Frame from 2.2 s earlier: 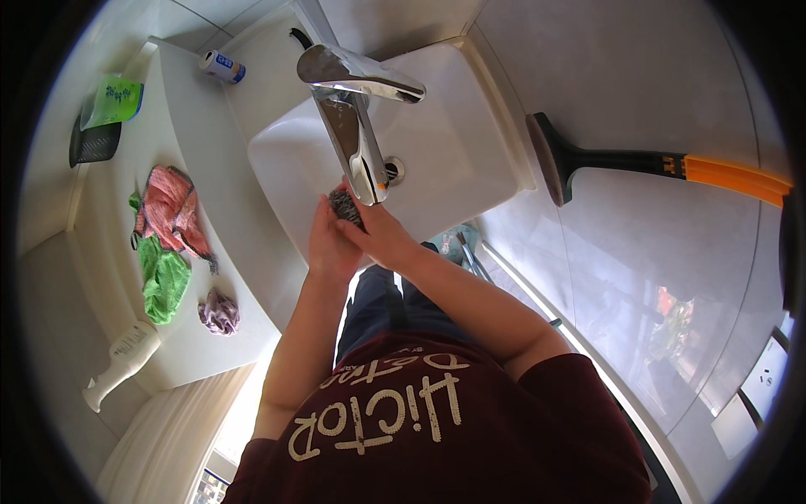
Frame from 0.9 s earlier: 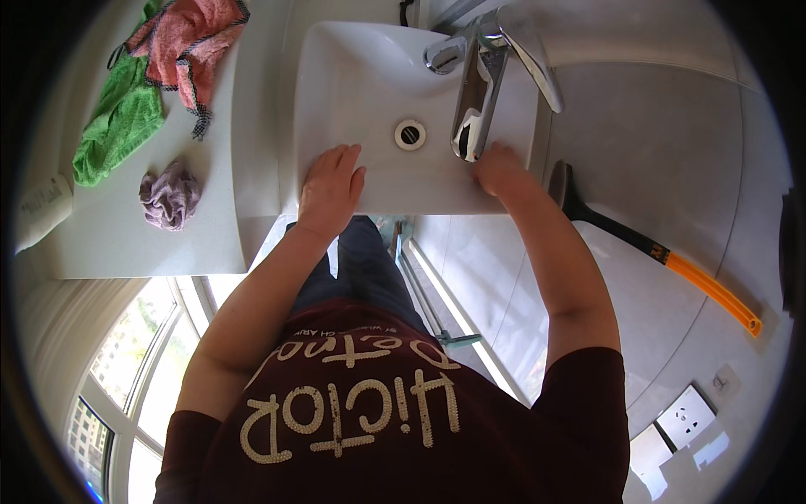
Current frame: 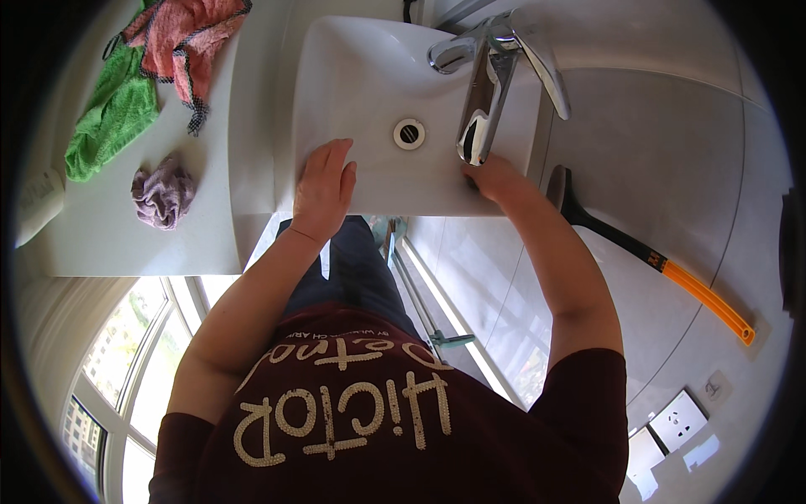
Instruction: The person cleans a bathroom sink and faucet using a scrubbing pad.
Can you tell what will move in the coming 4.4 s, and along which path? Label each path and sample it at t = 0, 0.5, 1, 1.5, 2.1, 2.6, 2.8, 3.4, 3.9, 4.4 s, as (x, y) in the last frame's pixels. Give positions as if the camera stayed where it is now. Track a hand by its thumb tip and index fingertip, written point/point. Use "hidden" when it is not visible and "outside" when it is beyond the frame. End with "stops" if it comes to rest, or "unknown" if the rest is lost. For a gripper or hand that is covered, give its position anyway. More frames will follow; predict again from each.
grey steel wool scrubbing pad: (471, 181) (472, 179) (474, 176) (418, 171) (343, 170) (325, 166) (305, 183) (407, 169) (320, 166) (330, 141)
left hand: (351, 166)/(351, 143) (353, 168)/(352, 144) (353, 165)/(353, 143) (349, 164)/(352, 141) (260, 154)/(265, 118) (265, 129)/(273, 95) (268, 124)/(273, 94) (301, 135)/(307, 111) (296, 136)/(301, 110) (296, 148)/(296, 122)
right hand: (476, 175)/(470, 172) (478, 171)/(472, 168) (479, 173)/(472, 168) (494, 161)/(488, 157) (350, 173)/(346, 167) (316, 179)/(321, 162) (310, 187)/(312, 170) (400, 179)/(404, 164) (326, 171)/(325, 161) (332, 156)/(328, 147)

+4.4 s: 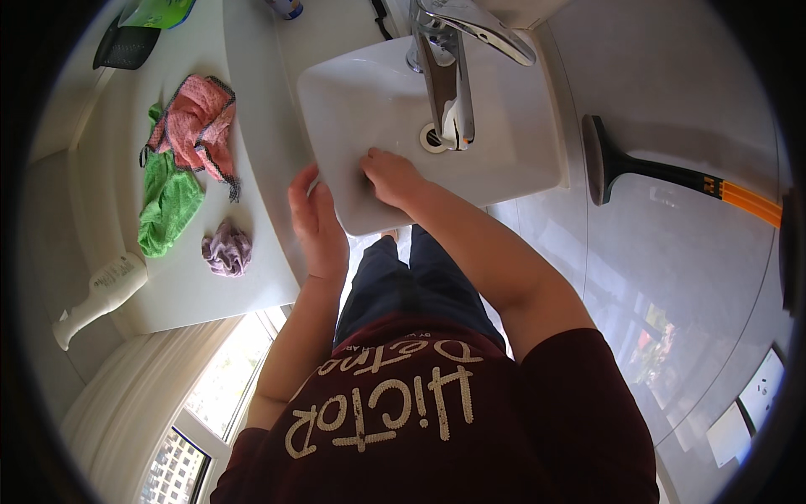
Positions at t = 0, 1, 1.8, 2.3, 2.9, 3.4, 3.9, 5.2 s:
grey steel wool scrubbing pad: (368, 169) (364, 185) (351, 114) (321, 96) (348, 131) (403, 101) (530, 97) (368, 106)
left hand: (322, 187)/(316, 166) (353, 187)/(344, 165) (357, 189)/(343, 166) (353, 193)/(340, 168) (353, 195)/(338, 172) (357, 195)/(341, 172) (362, 189)/(350, 166) (357, 194)/(346, 171)
right hand: (374, 181)/(368, 175) (379, 187)/(371, 177) (348, 124)/(348, 111) (318, 106)/(322, 90) (340, 136)/(340, 120) (397, 127)/(390, 120) (543, 48)/(508, 60) (388, 122)/(380, 111)

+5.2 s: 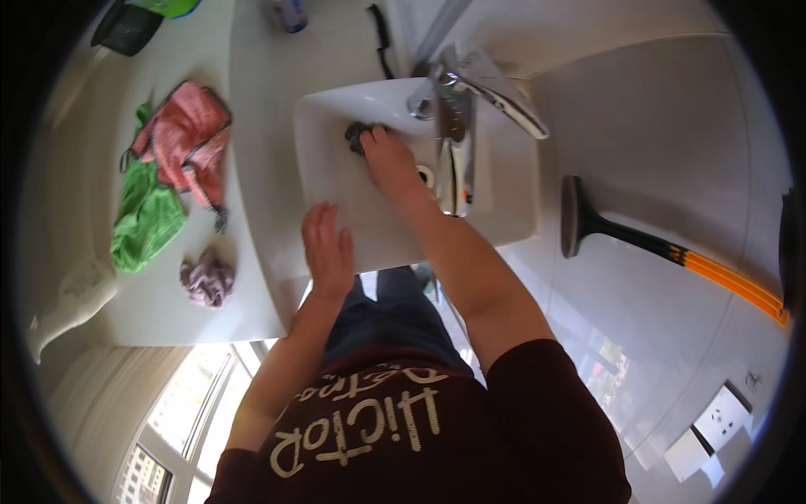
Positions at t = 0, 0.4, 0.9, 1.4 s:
grey steel wool scrubbing pad: (360, 137) (485, 138) (486, 143) (486, 147)
right hand: (377, 157)/(372, 144) (476, 153)/(479, 147) (483, 130)/(488, 126) (476, 154)/(478, 148)

